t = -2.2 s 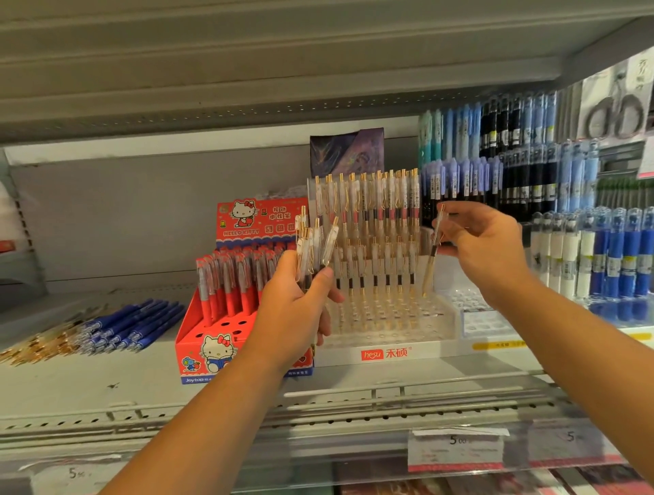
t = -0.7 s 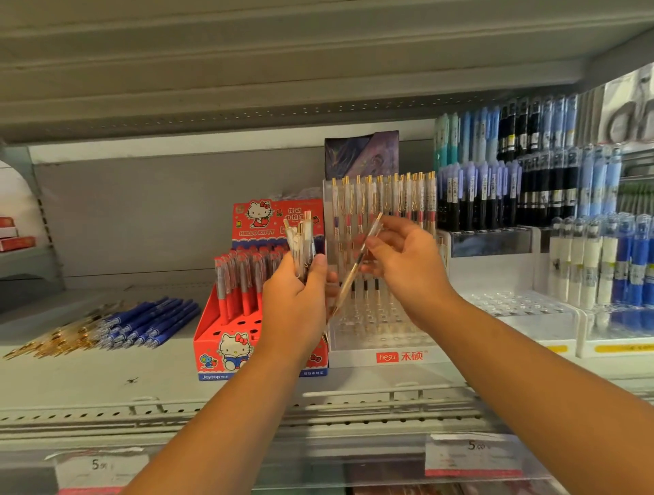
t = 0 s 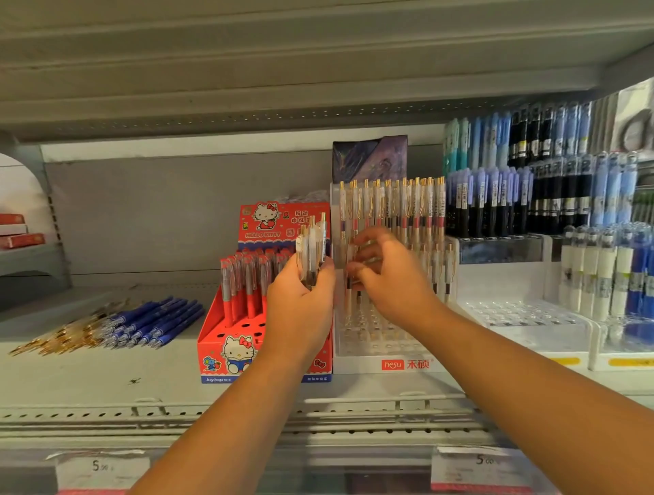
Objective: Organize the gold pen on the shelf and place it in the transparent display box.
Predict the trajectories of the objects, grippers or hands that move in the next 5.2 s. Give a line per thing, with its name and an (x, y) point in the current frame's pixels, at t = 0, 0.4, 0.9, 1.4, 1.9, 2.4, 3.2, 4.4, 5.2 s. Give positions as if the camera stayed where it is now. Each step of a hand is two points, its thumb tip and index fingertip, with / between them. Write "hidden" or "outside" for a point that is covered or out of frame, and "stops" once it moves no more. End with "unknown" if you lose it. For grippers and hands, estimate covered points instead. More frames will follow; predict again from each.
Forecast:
bunch of gold pens: (312, 260) (317, 260) (334, 269) (319, 263) (326, 267) (332, 270) (323, 265) (344, 277) hidden
gold pen: hidden hidden (350, 262) (380, 261) (367, 284) hidden hidden hidden hidden
gold pen: hidden hidden hidden hidden hidden (345, 268) (390, 265) hidden hidden
gold pen: hidden hidden hidden hidden hidden hidden hidden (356, 265) (397, 266)
left hand: (329, 257)/(339, 262) (330, 271)/(340, 290) (349, 273)/(362, 269) (336, 257)/(348, 270) (338, 267)/(348, 269) (344, 271)/(355, 263) (344, 263)/(358, 273) (361, 282)/(374, 264) (320, 263)/(335, 275)
right hand: (347, 263)/(349, 242) (352, 269)/(343, 255) (353, 251)/(354, 233) (387, 230)/(400, 210) (363, 262)/(364, 249) (366, 257)/(360, 236) (406, 226)/(411, 213) (358, 251)/(359, 227) (404, 238)/(409, 217)

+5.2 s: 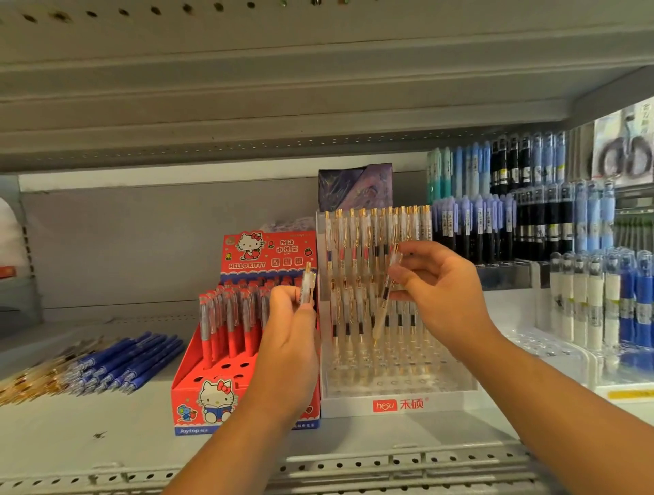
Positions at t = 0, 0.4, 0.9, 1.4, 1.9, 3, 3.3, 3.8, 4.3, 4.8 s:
gold pen: (385, 298) (375, 320) hidden hidden hidden hidden hidden hidden hidden hidden
gold pen: (306, 301) (338, 331) (353, 324) (407, 284) (389, 313) hidden hidden hidden hidden hidden
left hand: (304, 298)/(320, 311) (343, 312)/(347, 303) (363, 311)/(360, 288) (387, 320)/(381, 261) (370, 322)/(379, 272) (140, 351)/(146, 316) outside (23, 361)/(17, 366) (54, 365)/(42, 365) (52, 370)/(50, 366)
right hand: (391, 269)/(396, 247) (372, 296)/(370, 277) (364, 275)/(370, 255) (411, 253)/(419, 234) (390, 285)/(393, 270) (186, 330)/(189, 304) (58, 350)/(72, 331) (45, 345)/(52, 352) (73, 348)/(65, 349) (60, 368)/(77, 353)

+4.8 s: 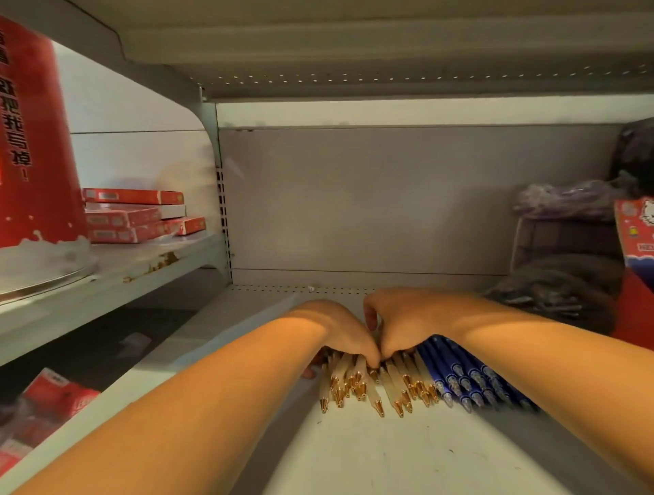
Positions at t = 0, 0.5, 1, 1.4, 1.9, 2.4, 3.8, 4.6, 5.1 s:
large bunch of gold pens: (345, 374) (340, 374) (332, 375) (328, 370) (324, 358) (320, 324) outside outside outside
gold pen: hidden hidden hidden hidden (400, 348) (412, 328) outside outside outside
left hand: (376, 364)/(353, 355) (368, 364)/(347, 352) (356, 374)/(346, 347) (362, 370)/(342, 365) (352, 371)/(338, 370) (346, 336)/(329, 330) unknown
right hand: (379, 361)/(373, 340) (375, 358)/(369, 331) (379, 362)/(391, 358) (379, 345)/(387, 341) (384, 325)/(385, 324) (393, 309)/(392, 305) outside outside outside

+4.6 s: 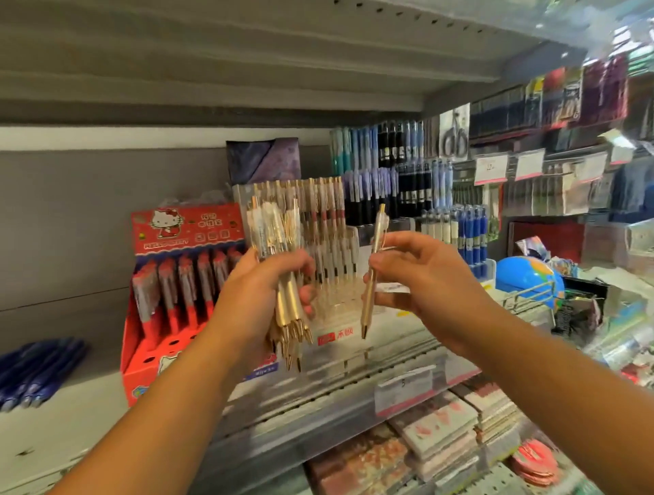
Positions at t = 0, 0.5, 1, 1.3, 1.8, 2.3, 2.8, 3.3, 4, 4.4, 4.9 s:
large bunch of gold pens: (281, 281) (293, 276) (301, 284) (303, 285) (303, 286) (297, 285) (293, 281) (297, 282) stops
gold pen: (373, 272) (337, 235) (333, 261) (330, 272) hidden hidden hidden hidden hidden hidden hidden
gold pen: hidden hidden hidden hidden (317, 266) (333, 259) (347, 246) (338, 269) hidden hidden hidden
gold pen: hidden hidden hidden hidden hidden hidden hidden hidden (318, 268) (326, 277) (364, 240)
left hand: (311, 258)/(306, 254) (315, 257)/(309, 240) (318, 264)/(310, 247) (318, 272)/(318, 247) (316, 276)/(315, 243) (315, 266)/(303, 241) (312, 277)/(307, 244) (310, 273)/(308, 251) (312, 267)/(314, 251) (316, 265)/(314, 249) (313, 265)/(311, 254)
right hand: (371, 258)/(369, 246) (331, 233)/(341, 194) (326, 259)/(331, 226) (325, 273)/(327, 245) (321, 257)/(312, 235) (337, 245)/(330, 230) (341, 227)/(349, 202) (329, 252)/(338, 245) (325, 256)/(316, 246) (329, 256)/(328, 251) (366, 210)/(374, 202)

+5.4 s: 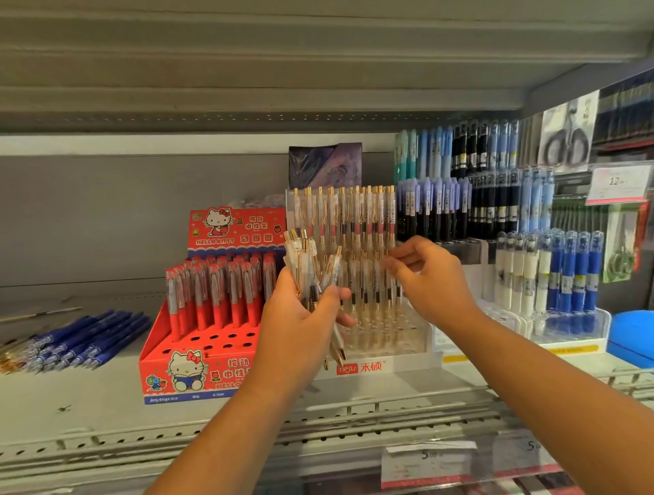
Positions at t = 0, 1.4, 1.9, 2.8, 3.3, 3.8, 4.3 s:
large bunch of gold pens: (315, 296) (305, 284) (313, 285) (307, 284) (273, 289) (248, 291) (250, 289)
gold pen: hidden (354, 294) (424, 261) (404, 290) hidden hidden hidden
gold pen: hidden hidden hidden hidden (294, 311) (306, 308) (313, 278)
left hand: (335, 281)/(330, 261) (333, 274)/(333, 264) (333, 275)/(338, 269) (329, 280)/(322, 258) (299, 281)/(297, 267) (267, 275)/(272, 265) (272, 279)/(275, 267)
right hand: (383, 257)/(389, 257) (367, 260)/(365, 250) (438, 232)/(447, 218) (403, 265)/(404, 252) (296, 307)/(294, 271) (305, 294)/(309, 269) (312, 257)/(329, 222)

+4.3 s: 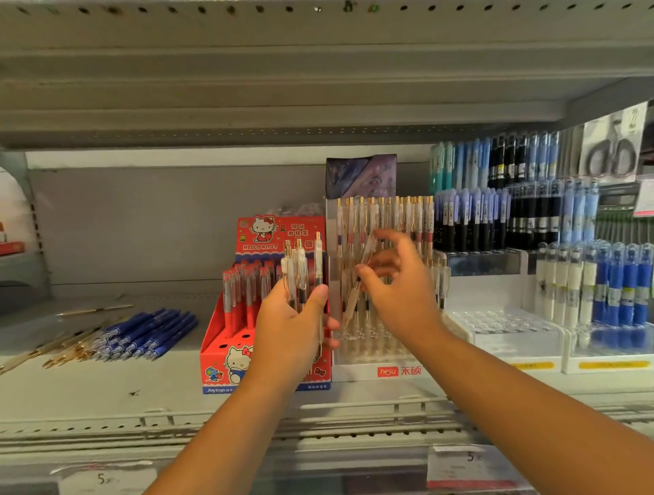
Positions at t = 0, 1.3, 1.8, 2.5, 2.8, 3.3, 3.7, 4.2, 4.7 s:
large bunch of gold pens: (302, 291) (317, 303) (299, 297) (295, 291) (302, 294) (310, 298) (317, 303) (323, 308) (318, 301)
gold pen: hidden (349, 287) (359, 290) (372, 284) (363, 297) (356, 308) hidden hidden hidden
gold pen: hidden hidden hidden hidden hidden hidden (336, 294) (339, 305) (385, 272)
left hand: (322, 282)/(326, 271) (349, 299)/(346, 283) (315, 278)/(324, 288) (306, 280)/(323, 293) (318, 282)/(325, 271) (328, 288)/(332, 275) (336, 293)/(342, 279) (340, 294)/(356, 287) (332, 293)/(345, 289)
right hand: (357, 262)/(374, 230) (345, 274)/(363, 266) (373, 263)/(388, 246) (380, 260)/(386, 240) (361, 276)/(369, 255) (358, 294)/(354, 271) (367, 276)/(355, 259) (346, 287)/(347, 264) (392, 239)/(400, 221)

